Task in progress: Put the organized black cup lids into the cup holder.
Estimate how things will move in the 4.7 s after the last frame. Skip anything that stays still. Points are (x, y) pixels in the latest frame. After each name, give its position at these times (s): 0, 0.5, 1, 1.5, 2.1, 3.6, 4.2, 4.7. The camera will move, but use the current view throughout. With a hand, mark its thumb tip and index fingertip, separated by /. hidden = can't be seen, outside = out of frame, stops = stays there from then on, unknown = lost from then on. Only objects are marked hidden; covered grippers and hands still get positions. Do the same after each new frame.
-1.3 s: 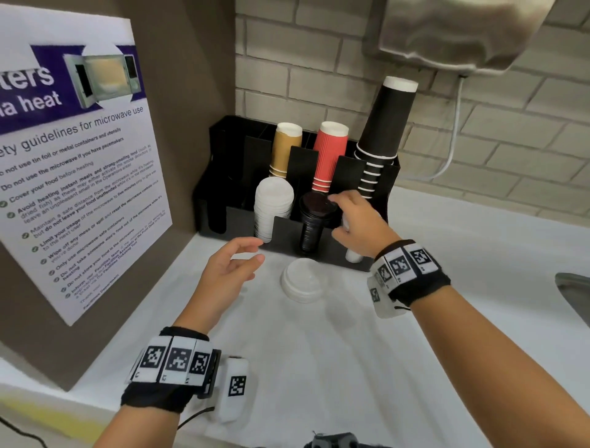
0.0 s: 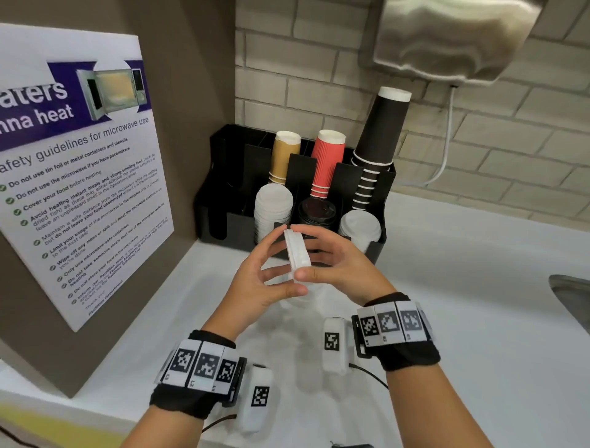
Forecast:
small stack of white cup lids: (297, 253) (344, 205) (355, 219) (349, 218) hidden (361, 222) (361, 222) hidden
small stack of white cup lids: (305, 285) (305, 285) (305, 285) (305, 285) (305, 285) (309, 257) (369, 199) (356, 215)
left hand: (309, 289)/(289, 225) (283, 265)/(275, 231) (259, 259)/(261, 247) (260, 257)/(264, 246) (262, 255)/(264, 242) (318, 297)/(304, 226) (262, 243)/(273, 238) (253, 243)/(268, 241)
right hand: (292, 274)/(291, 229) (333, 221)/(344, 184) (348, 234)/(350, 204) (343, 227)/(353, 214) (326, 227)/(334, 206) (300, 281)/(300, 229) (357, 213)/(363, 182) (346, 229)/(349, 201)

